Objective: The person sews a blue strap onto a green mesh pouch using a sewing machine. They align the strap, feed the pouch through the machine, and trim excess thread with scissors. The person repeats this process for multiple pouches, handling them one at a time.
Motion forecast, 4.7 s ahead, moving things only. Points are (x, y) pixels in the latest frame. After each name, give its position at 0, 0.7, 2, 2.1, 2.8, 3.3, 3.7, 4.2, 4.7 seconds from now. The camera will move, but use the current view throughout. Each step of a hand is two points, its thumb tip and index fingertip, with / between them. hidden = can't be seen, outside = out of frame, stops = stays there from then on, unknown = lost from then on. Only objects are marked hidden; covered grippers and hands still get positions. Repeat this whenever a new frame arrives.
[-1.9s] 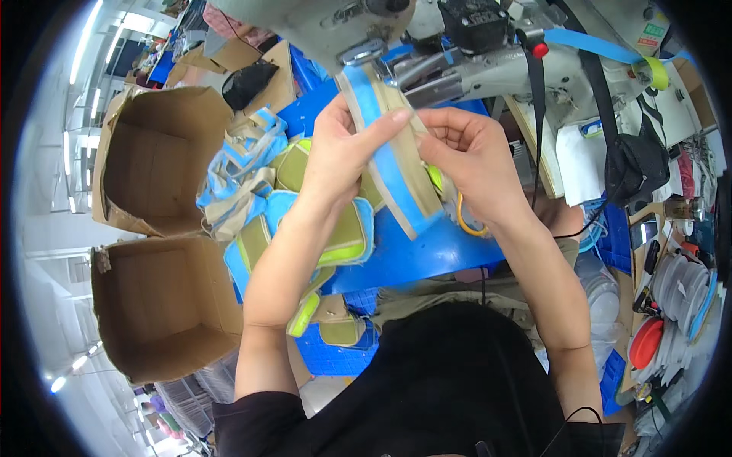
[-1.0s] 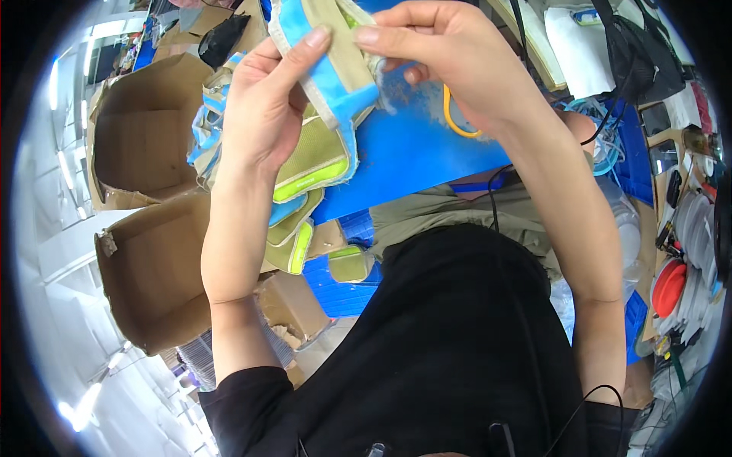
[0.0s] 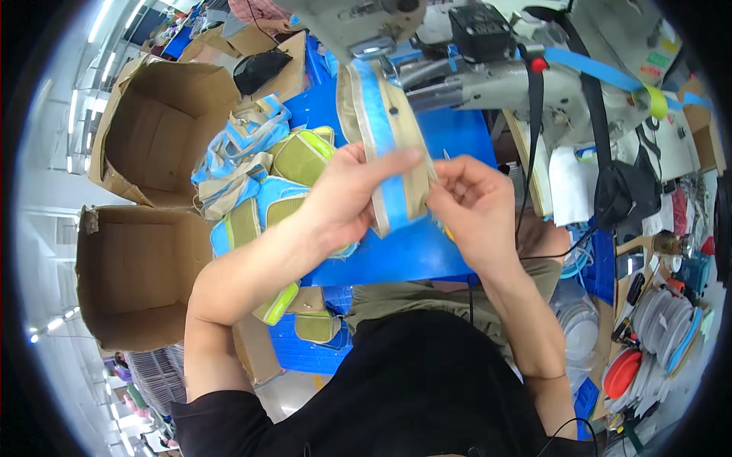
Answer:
blue and tan pouch with green mesh: (387, 143) (383, 124) (373, 103) (373, 103) (381, 107) (378, 115) (381, 119) (378, 111) (383, 120)
left hand: (415, 153)/(417, 153) (405, 113)/(406, 114) (381, 101)/(387, 99) (376, 101)/(384, 99) (395, 115)/(392, 96) (377, 104)/(382, 95) (393, 113)/(396, 106) (409, 120)/(407, 107) (444, 167)/(424, 117)
right hand: (426, 188)/(422, 175) (411, 153)/(408, 136) (402, 124)/(410, 112) (401, 125)/(409, 112) (406, 134)/(411, 118) (403, 126)/(406, 110) (406, 131)/(407, 113) (421, 117)/(417, 112) (460, 107)/(447, 114)

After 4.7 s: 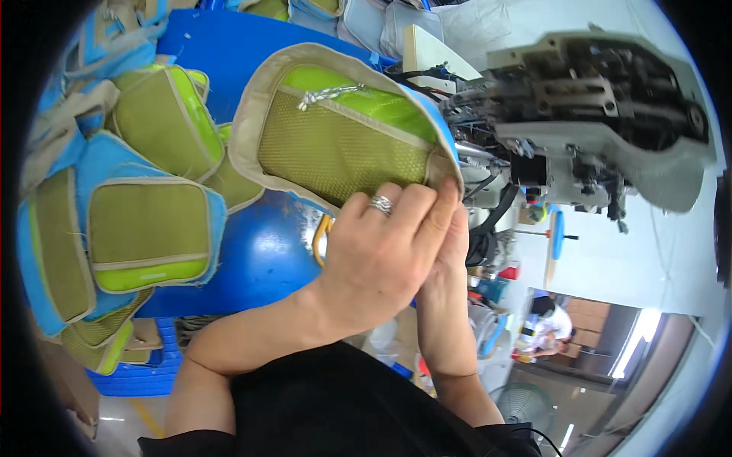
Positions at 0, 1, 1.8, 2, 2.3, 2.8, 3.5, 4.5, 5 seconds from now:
blue and tan pouch with green mesh: (347, 131) (344, 132) (380, 139) (404, 152) (404, 156) (383, 156) (398, 156) (330, 202) (382, 268)
left hand: (426, 235)/(447, 189) (442, 242)/(451, 190) (393, 212)/(381, 161) (414, 161)/(397, 134) (417, 140)/(411, 125) (403, 124)/(403, 117) (420, 140)/(408, 111) (356, 256)/(351, 234) (417, 232)/(400, 262)
right hand: (448, 177)/(428, 172) (470, 196)/(445, 181) (420, 202)/(410, 194) (416, 241)/(409, 231) (399, 248)/(392, 243) (336, 262)/(347, 245) (331, 260)/(346, 237) (363, 233)/(370, 211) (370, 233)/(380, 230)

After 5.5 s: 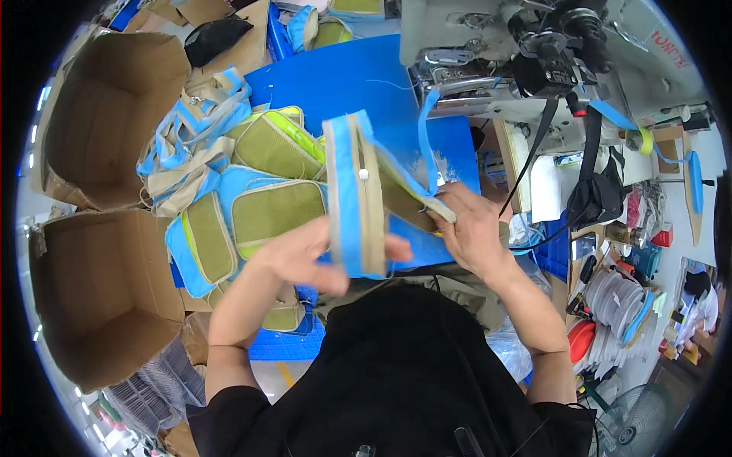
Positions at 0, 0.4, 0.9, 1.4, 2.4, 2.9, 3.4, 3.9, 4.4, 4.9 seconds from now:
blue and tan pouch with green mesh: (372, 194) (367, 239) (391, 231) (390, 197) (360, 167) (393, 147) (433, 154) (404, 188) (373, 207) (391, 208)
long blue binding strap: (614, 115) (614, 115) (613, 117) (606, 110) (615, 129) (620, 144) (627, 145) (635, 158) (606, 185) (628, 148)
left hand: (359, 280)/(395, 247) (389, 213)/(380, 173) (427, 125)/(409, 104) (358, 198)/(349, 190) (406, 106)/(391, 107) (395, 107)/(397, 82) (412, 108)/(406, 92) (410, 132)/(393, 121) (413, 124)/(393, 121) (391, 126)/(379, 112)
right hand: (430, 213)/(433, 204) (404, 254)/(396, 241) (517, 182)/(527, 151) (577, 109)/(588, 83) (636, 155)/(633, 164) (649, 184)/(645, 200) (634, 178)/(650, 162) (543, 142)/(571, 115) (405, 245)/(416, 242) (560, 150)/(591, 120)

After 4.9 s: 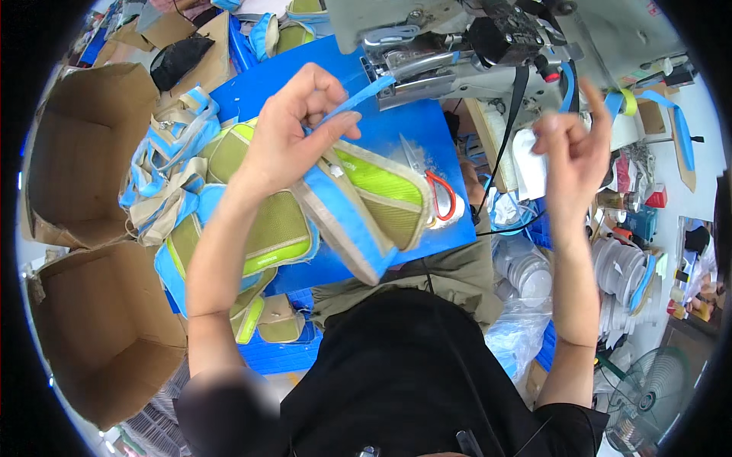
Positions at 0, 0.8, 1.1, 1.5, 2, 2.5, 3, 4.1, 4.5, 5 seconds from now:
blue and tan pouch with green mesh: (366, 206) (381, 119) (384, 122) (376, 127) (375, 126) (359, 142) (367, 138) (353, 119) (341, 96) (346, 103)
long blue binding strap: (610, 106) (592, 106) (589, 122) (593, 126) (597, 149) (604, 157) stops
left hand: (352, 121)/(337, 108) (352, 69)/(338, 58) (350, 62)/(346, 49) (359, 37)/(371, 18) (312, 56)/(303, 38) (373, 118)/(380, 119) (397, 125)/(393, 117) (400, 140)/(401, 136) (383, 113)/(382, 112) (372, 105)/(377, 103)
right hand: (536, 120)/(565, 83) (610, 128)/(609, 148) (601, 139)/(601, 161) (594, 137)/(595, 156) (572, 164)/(579, 143) (398, 146)/(382, 129) (406, 159)/(392, 133) (400, 159)/(394, 131) (388, 131)/(384, 103) (379, 125)/(389, 108)

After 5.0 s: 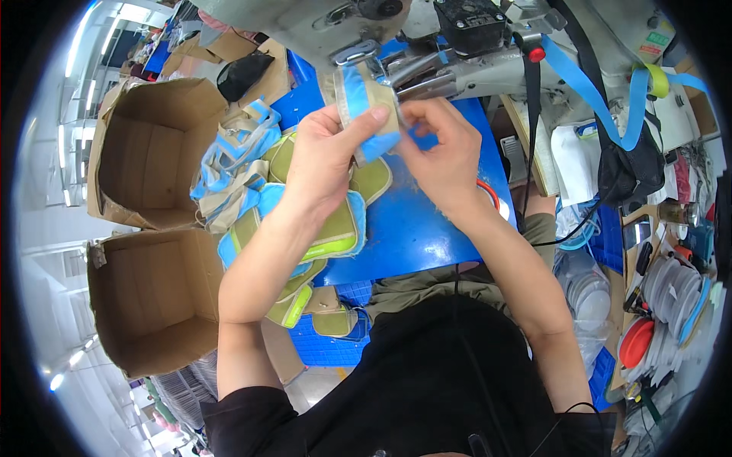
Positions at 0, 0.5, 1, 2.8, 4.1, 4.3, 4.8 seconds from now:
blue and tan pouch with green mesh: (368, 112) (364, 107) (370, 115) (367, 131) (360, 117) stops
left hand: (380, 112)/(388, 110) (378, 105)/(384, 101) (390, 110)/(384, 98) (361, 117)/(373, 110) (363, 112)/(365, 104) (357, 99)/(367, 94) (369, 114)/(369, 99)
right hand: (397, 130)/(403, 114) (394, 124)/(399, 106) (396, 131)/(400, 112) (401, 146)/(403, 126) (388, 130)/(395, 114) (397, 124)/(400, 113) (389, 124)/(392, 112)

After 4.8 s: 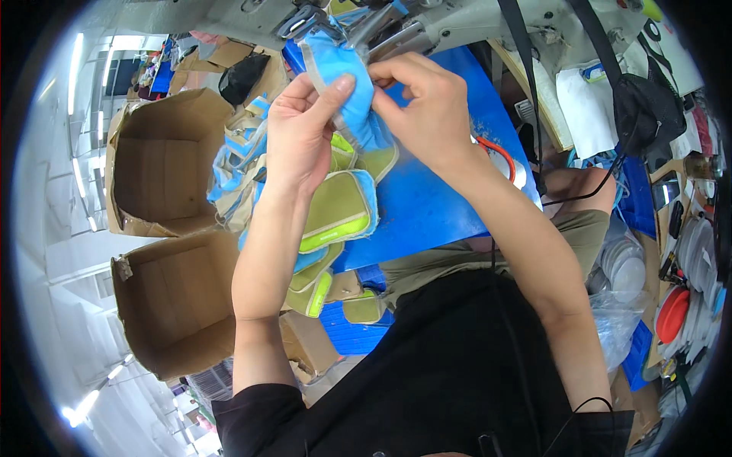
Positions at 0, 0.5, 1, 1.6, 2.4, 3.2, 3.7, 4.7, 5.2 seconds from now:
blue and tan pouch with green mesh: (347, 89) (350, 87) (352, 91) (352, 88) (371, 113) (370, 109) (369, 111) (367, 110) (358, 101)
left hand: (346, 81)/(346, 68) (364, 74)/(352, 59) (358, 76)/(339, 49) (357, 74)/(337, 48) (342, 59)/(333, 48) (348, 74)/(330, 50) (353, 77)/(332, 51) (322, 36)/(330, 30) (317, 22)/(320, 18)
right hand: (372, 89)/(371, 76) (378, 89)/(378, 74) (374, 89)/(376, 71) (373, 104)/(380, 90) (378, 100)/(374, 88) (386, 86)/(389, 77) (401, 53)/(409, 58) (368, 76)/(362, 77) (376, 73)/(370, 72)

